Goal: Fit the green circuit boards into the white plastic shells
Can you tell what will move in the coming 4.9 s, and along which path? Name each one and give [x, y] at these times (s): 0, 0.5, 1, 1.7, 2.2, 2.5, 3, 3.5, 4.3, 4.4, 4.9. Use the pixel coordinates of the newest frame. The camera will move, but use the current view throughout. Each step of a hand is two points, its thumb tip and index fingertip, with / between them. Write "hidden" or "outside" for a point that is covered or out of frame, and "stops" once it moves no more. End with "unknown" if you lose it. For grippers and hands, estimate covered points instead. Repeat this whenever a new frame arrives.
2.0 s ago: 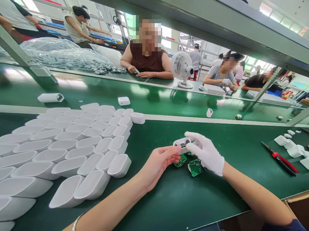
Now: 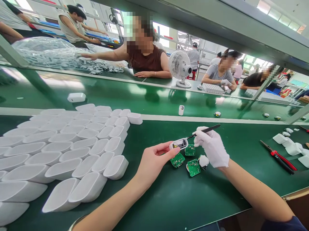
white plastic shell with circuit board: [179, 144] [179, 144] [177, 145] [188, 121] [195, 105] stops
black tweezers: [204, 131] [209, 129] [206, 133] [203, 139] stops
white plastic shell: [116, 167] [116, 167] [116, 167] [116, 167] [135, 156] [145, 151] [159, 143] [173, 161] [173, 165] [173, 165] [177, 173]
green circuit board with white disc: [217, 114] [217, 114] [217, 114] [217, 114] [190, 112] [202, 124] [204, 126] [184, 163] [179, 165] [178, 164] [183, 175]
left hand: [181, 148]/[178, 143] [180, 148]/[177, 143] [181, 148]/[178, 145] [131, 153]/[136, 150] [121, 167]/[146, 153] [147, 151]/[156, 135] [162, 147]/[164, 140] [174, 160]/[180, 149] [173, 158]/[182, 153] [173, 158]/[183, 153] [179, 170]/[191, 151]
right hand: [195, 133]/[195, 132] [200, 130]/[197, 130] [184, 150]/[181, 131] [203, 109]/[208, 104] [195, 114]/[197, 111] [205, 128]/[206, 122] [208, 132]/[210, 122] [188, 175]/[192, 154] [184, 178]/[178, 165] [184, 176]/[177, 163] [183, 181]/[174, 166]

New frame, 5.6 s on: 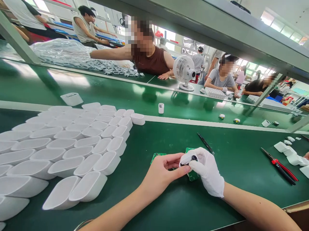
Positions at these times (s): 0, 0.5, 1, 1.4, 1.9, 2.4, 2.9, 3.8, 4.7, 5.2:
black tweezers: [205, 143] [205, 143] [205, 139] [210, 138] [201, 149] [202, 148] [206, 148] [212, 145] [207, 144] [207, 144]
white plastic shell: [187, 160] [189, 158] [180, 148] [184, 154] [188, 156] [188, 156] [195, 157] [190, 150] [178, 124] [171, 109]
green circuit board with white disc: [191, 160] [191, 159] [180, 147] [184, 153] [187, 158] [187, 158] [188, 158] [181, 151] hidden hidden
green circuit board with white disc: [222, 116] [222, 116] [222, 116] [222, 116] [222, 116] [222, 116] [222, 116] [222, 116] [222, 116] [178, 113]
left hand: [191, 168]/[193, 157] [191, 167]/[192, 153] [181, 148]/[181, 157] [185, 155]/[184, 155] [189, 163]/[187, 154] [187, 163]/[186, 154] [188, 160]/[186, 154] [183, 153]/[179, 149] [155, 149]/[163, 152] [154, 157]/[160, 162]
right hand: [186, 163]/[189, 162] [187, 164]/[185, 159] [208, 147]/[206, 143] [207, 140]/[204, 133] [196, 144]/[197, 151] [197, 144]/[197, 155] [202, 141]/[200, 148] [206, 145]/[211, 149] unknown

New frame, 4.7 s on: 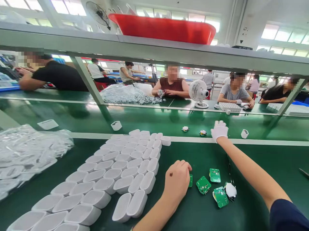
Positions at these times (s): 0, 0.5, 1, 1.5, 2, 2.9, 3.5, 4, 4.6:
white plastic shell: [206, 148] [199, 137] stops
white plastic shell: [166, 141] [166, 141] [166, 141] [178, 150] [192, 162] [197, 173] [197, 173] [198, 174] [199, 176]
green circuit board with white disc: [185, 129] [181, 133] [176, 137] [181, 154] [230, 166] [228, 182] [231, 185] [229, 185] [228, 185]
left hand: [183, 168]/[190, 171] [184, 176]/[189, 181] [187, 176]/[192, 183] [185, 164]/[179, 146] [196, 170]/[196, 153] [206, 181]/[209, 167] [206, 180]/[210, 168] [205, 180]/[211, 169] [206, 181]/[212, 170]

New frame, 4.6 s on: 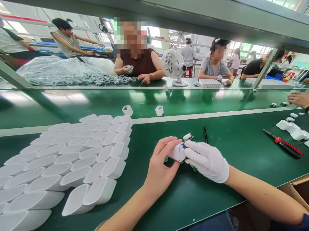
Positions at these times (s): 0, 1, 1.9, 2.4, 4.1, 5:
white plastic shell: [176, 152] [185, 150] [186, 154] [188, 153] [164, 102] [164, 102]
green circuit board with white disc: [188, 137] [188, 137] [188, 137] [188, 137] [188, 137] [196, 134]
white plastic shell: hidden hidden hidden hidden [134, 143] [164, 139]
left hand: [177, 155]/[183, 144] [186, 164]/[185, 137] [187, 156]/[186, 153] [189, 155]/[186, 154] [130, 147]/[135, 147] [171, 146]/[166, 136]
right hand: [188, 158]/[179, 154] [186, 167]/[181, 147] [186, 159]/[181, 157] [186, 149]/[180, 146] [181, 117]/[181, 110] [200, 138]/[194, 131]

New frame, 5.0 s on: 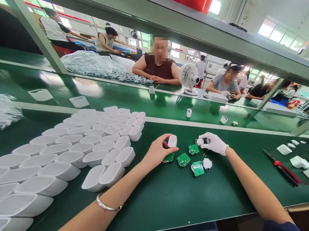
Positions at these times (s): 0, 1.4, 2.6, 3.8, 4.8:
green circuit board with white disc: [200, 142] [182, 173] [183, 155] [188, 151] [175, 138]
white plastic shell: [172, 141] [178, 173] [181, 151] [187, 150] [174, 138]
left hand: [178, 148]/[174, 138] [178, 183]/[189, 142] [189, 158]/[181, 134] [190, 153]/[190, 146] [177, 144]/[176, 143]
right hand: [203, 146]/[199, 138] [189, 182]/[184, 172] [189, 159]/[188, 141] [190, 152]/[190, 144] [179, 126]/[179, 124]

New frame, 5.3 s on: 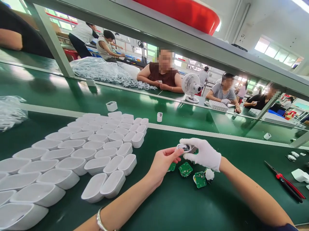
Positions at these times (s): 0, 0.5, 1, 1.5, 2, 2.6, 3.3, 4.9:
white plastic shell: [184, 148] [198, 124] [196, 124] [193, 127] [189, 131] [201, 122] [196, 122] [196, 122]
green circuit board with white disc: [190, 150] [190, 150] [190, 150] [190, 150] [190, 150] [190, 150] [201, 143] [202, 156]
white plastic shell: hidden hidden [160, 145] [161, 145] [162, 145] [163, 146] [174, 147] [184, 157]
left hand: [185, 148]/[185, 154] [142, 146]/[147, 145] [159, 147]/[157, 140] [161, 151]/[158, 140] [161, 150]/[159, 140] [164, 150]/[157, 138] [174, 150]/[174, 141] [181, 158]/[190, 150]
right hand: [185, 158]/[179, 143] [199, 120]/[197, 122] [198, 121]/[194, 124] unknown

